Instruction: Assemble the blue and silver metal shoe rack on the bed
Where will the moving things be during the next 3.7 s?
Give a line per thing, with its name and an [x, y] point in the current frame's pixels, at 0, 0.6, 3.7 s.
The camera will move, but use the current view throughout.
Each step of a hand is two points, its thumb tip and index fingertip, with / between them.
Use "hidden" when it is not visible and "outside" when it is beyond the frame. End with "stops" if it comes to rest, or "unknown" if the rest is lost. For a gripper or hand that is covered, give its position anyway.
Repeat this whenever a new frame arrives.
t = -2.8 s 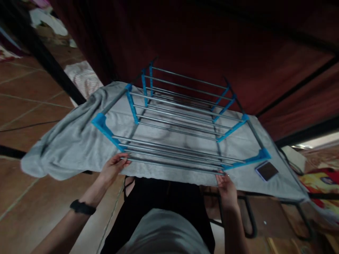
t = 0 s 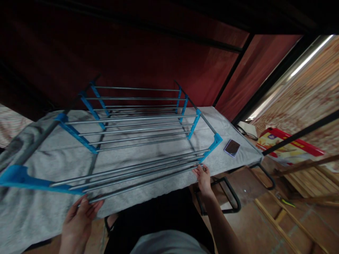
left hand: [91, 198]/[87, 199] [86, 205]/[78, 203] [85, 204]/[82, 201]

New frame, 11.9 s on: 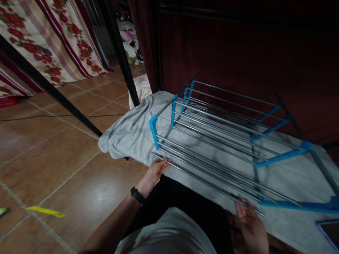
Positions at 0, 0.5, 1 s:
silver metal rod: [201, 180] [191, 176] [198, 178]
left hand: [168, 161]/[166, 159] [179, 171]/[178, 168] [174, 167]/[175, 165]
right hand: [246, 208]/[246, 203] [229, 197]/[231, 195] [235, 196]/[234, 201]

